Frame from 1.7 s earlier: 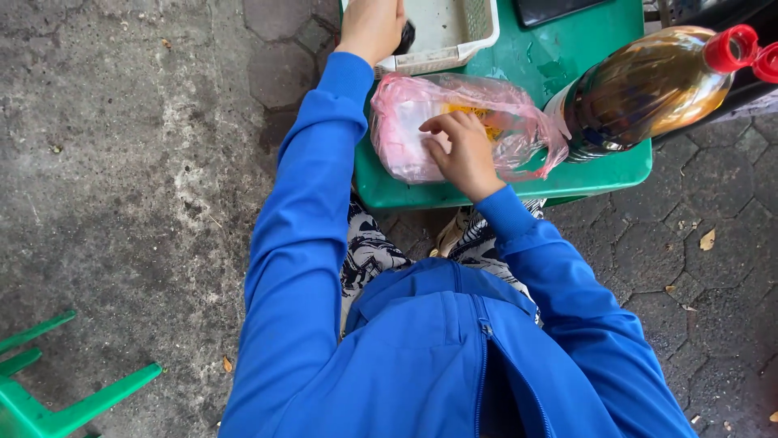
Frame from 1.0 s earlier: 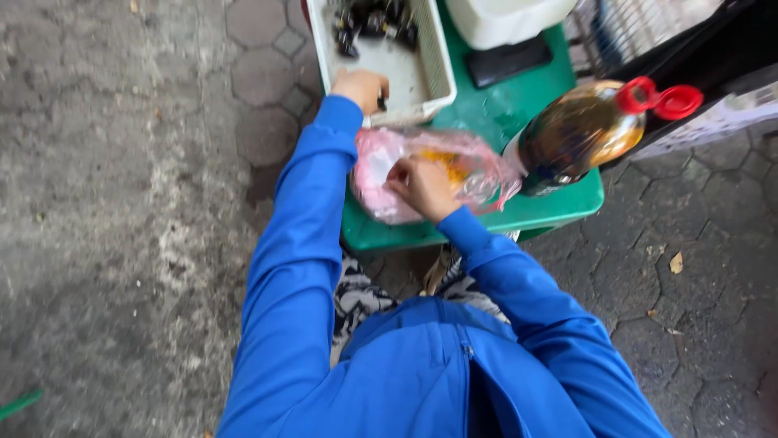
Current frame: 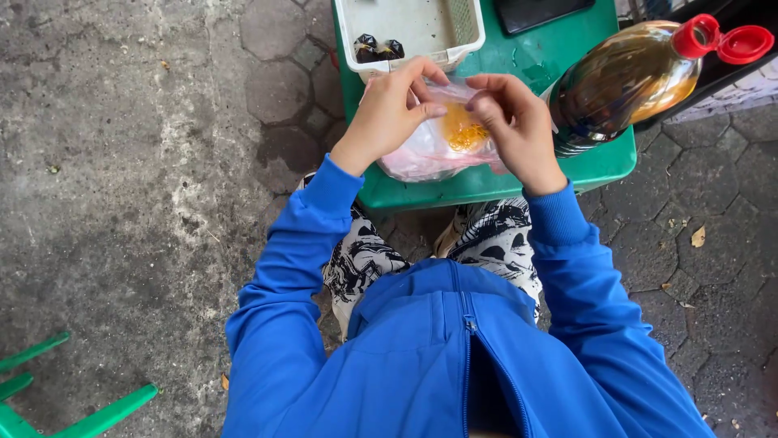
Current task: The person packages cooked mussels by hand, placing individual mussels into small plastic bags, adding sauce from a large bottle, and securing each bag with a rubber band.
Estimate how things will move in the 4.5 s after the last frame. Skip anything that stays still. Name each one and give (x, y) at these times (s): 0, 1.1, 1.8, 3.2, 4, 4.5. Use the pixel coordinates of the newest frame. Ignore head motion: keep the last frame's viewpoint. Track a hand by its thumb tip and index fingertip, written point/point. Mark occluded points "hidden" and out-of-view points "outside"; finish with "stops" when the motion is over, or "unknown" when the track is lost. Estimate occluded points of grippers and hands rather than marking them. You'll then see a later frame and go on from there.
large sauce bottle with red cap: (617, 88) (617, 88) (617, 88) (656, 141) (665, 143) (669, 144)
small clear plastic sauce bag: (453, 109) (486, 187) (500, 140) (535, 103) (535, 110) (531, 113)
left hand: (443, 110)/(440, 82) (495, 163)/(488, 162) (493, 126)/(503, 112) (534, 65)/(561, 55) (540, 79)/(562, 70) (543, 79)/(564, 71)
right hand: (478, 99)/(471, 92) (511, 142)/(517, 155) (491, 153)/(505, 141) (668, 107)/(684, 83) stops

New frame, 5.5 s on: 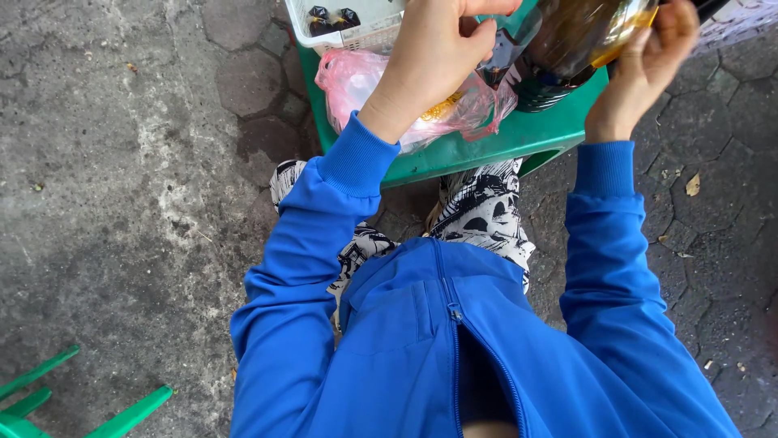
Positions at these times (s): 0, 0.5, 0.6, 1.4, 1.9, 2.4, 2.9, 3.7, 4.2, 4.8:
small clear plastic sauce bag: (500, 55) (513, 58) (514, 65) (424, 108) (363, 132) (403, 150) (439, 174) (414, 140) (406, 140) (394, 141)
yellow rubber band: hidden hidden hidden hidden hidden hidden (436, 140) (413, 151) (408, 150) (399, 149)
left hand: (490, 22)/outside (513, 43)/(521, 1) (503, 38)/(507, 17) (434, 89)/(430, 69) (369, 118)/(364, 110) (408, 135)/(405, 127) (439, 169)/(439, 161) (418, 134)/(412, 129) (412, 133)/(408, 129) (394, 109)/(388, 115)
right hand: (646, 28)/(662, 9) (546, 59)/(546, 58) (557, 48)/(552, 51) (431, 73)/(435, 67) (405, 85)/(402, 76) (407, 92)/(409, 82) (443, 143)/(442, 135) (412, 155)/(419, 152) (407, 153)/(413, 149) (413, 171)/(419, 168)

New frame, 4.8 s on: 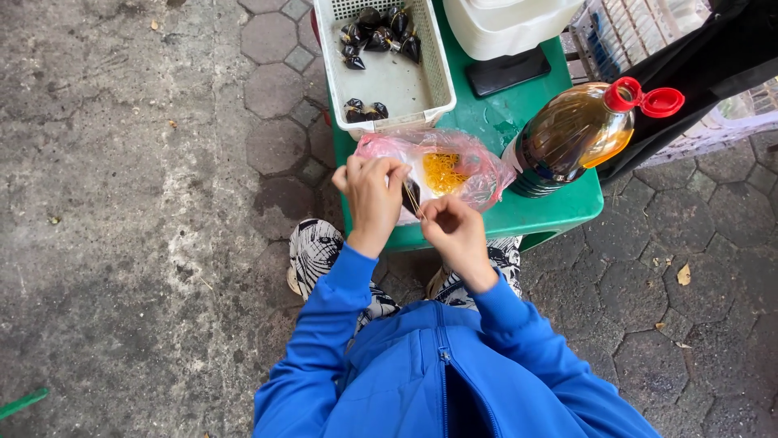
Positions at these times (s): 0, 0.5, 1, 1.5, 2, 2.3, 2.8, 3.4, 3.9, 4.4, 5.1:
small clear plastic sauce bag: (410, 195) (429, 192) (466, 264) (455, 175) (432, 230) (430, 218) (440, 207) (453, 194) hidden hidden hidden
yellow rubber band: (413, 202) (479, 213) (478, 215) (447, 188) (447, 206) (439, 208) (438, 200) (446, 190) hidden hidden hidden
left hand: (412, 169)/(406, 173) (430, 208)/(441, 202) (462, 224)/(458, 221) (447, 183)/(443, 184) (429, 200)/(432, 200) (424, 191)/(423, 188) (425, 178)/(418, 178) (419, 179)/(423, 181) unknown
right hand: (423, 222)/(429, 220) (516, 220)/(516, 221) (480, 213)/(476, 222) (460, 214)/(454, 222) (468, 209)/(469, 206) (450, 242)/(448, 219) (441, 228)/(444, 206) (454, 203)/(457, 191) (455, 207)/(457, 201) (416, 180)/(424, 167) (420, 179)/(429, 164)

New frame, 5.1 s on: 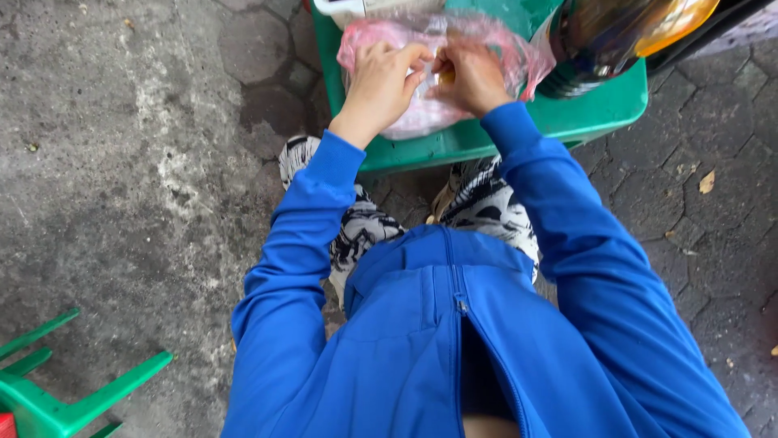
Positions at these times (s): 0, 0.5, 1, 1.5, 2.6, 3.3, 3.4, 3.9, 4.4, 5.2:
large sauce bottle with red cap: (620, 34) (620, 34) (620, 34) (620, 34) (620, 34) (620, 34) (620, 34) (620, 34) (629, 16) (641, 123)
small clear plastic sauce bag: (430, 73) (442, 65) (460, 52) (457, 67) (478, 144) (481, 131) (479, 134) (485, 121) (471, 74) (509, 78)
left hand: (423, 72)/(428, 56) (429, 52)/(435, 27) (459, 43)/(449, 28) (456, 49)/(448, 42) (463, 120)/(461, 127) (482, 117)/(495, 108) (480, 119)/(494, 112) (474, 108)/(492, 103) (448, 47)/(465, 20) (502, 50)/(519, 35)
right hand: (429, 91)/(440, 70) (464, 46)/(462, 46) (475, 45)/(478, 27) (465, 53)/(473, 51) (491, 114)/(492, 126) (479, 160)/(492, 148) (471, 171)/(485, 153) (482, 153)/(490, 140) (703, 22)/(701, 2) (652, 87)/(677, 62)

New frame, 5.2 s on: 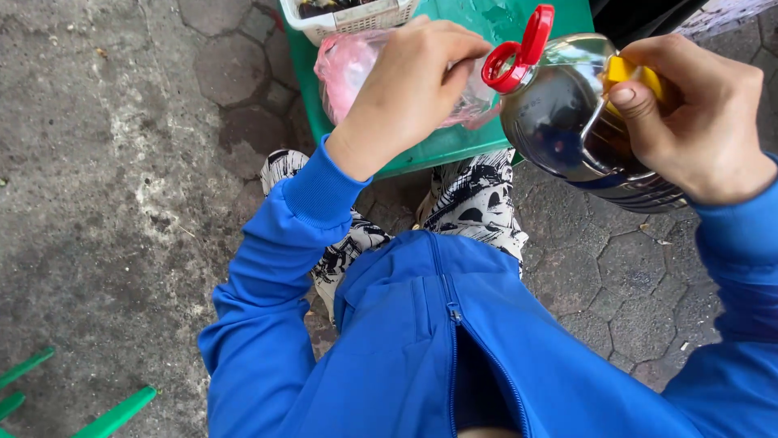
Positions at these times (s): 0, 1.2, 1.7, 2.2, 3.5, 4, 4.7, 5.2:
large sauce bottle with red cap: (602, 124) (621, 120) (613, 108) (574, 46) (593, 24) stops
small clear plastic sauce bag: (478, 88) (479, 94) (499, 75) (472, 64) (418, 132) (423, 141) (441, 138) (444, 147)
yellow rubber band: hidden hidden hidden hidden hidden hidden (450, 83) (440, 104)
left hand: (468, 62)/(483, 47) (481, 55)/(499, 44) (496, 38)/(517, 27) (465, 36)/(487, 14) (424, 132)/(411, 72) (425, 132)/(421, 123) (445, 128)/(439, 123) (451, 135)/(446, 124)
right hand: (610, 91)/(630, 67) (597, 72)/(616, 46) (682, 58)/(674, 74) outside (422, 125)/(421, 116) (452, 84)/(455, 75) (455, 81)/(454, 67) (449, 110)/(455, 108)

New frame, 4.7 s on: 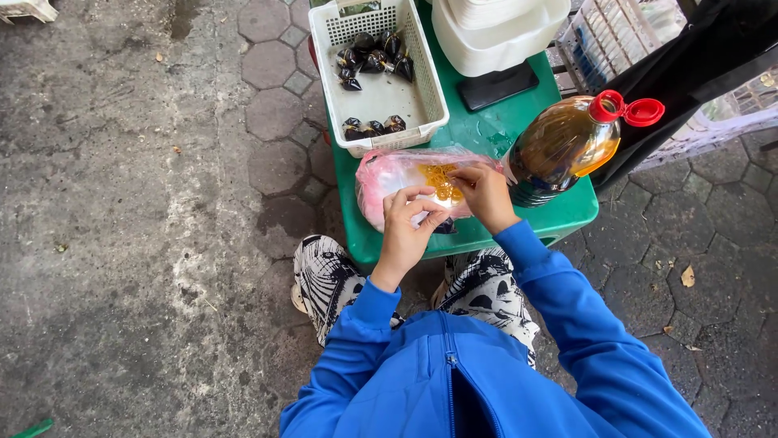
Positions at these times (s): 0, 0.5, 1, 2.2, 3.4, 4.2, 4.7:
small clear plastic sauce bag: (444, 224) (446, 230) (444, 241) (426, 195) (433, 160) (475, 209) (426, 206)
yellow rubber band: (451, 184) (442, 198) (459, 190) (428, 198) hidden (442, 215) (429, 194)
left hand: (446, 216)/(441, 212) (451, 220)/(447, 212) (447, 230)/(442, 220) (427, 170)/(423, 170) (432, 174)/(425, 173) (457, 189)/(451, 187) (422, 183)/(423, 182)
right hand: (455, 182)/(454, 172) (449, 202)/(454, 201) (481, 189)/(477, 193) (432, 211)/(439, 209) (454, 217)/(455, 228) (461, 207)/(444, 213) (441, 225)/(441, 203)

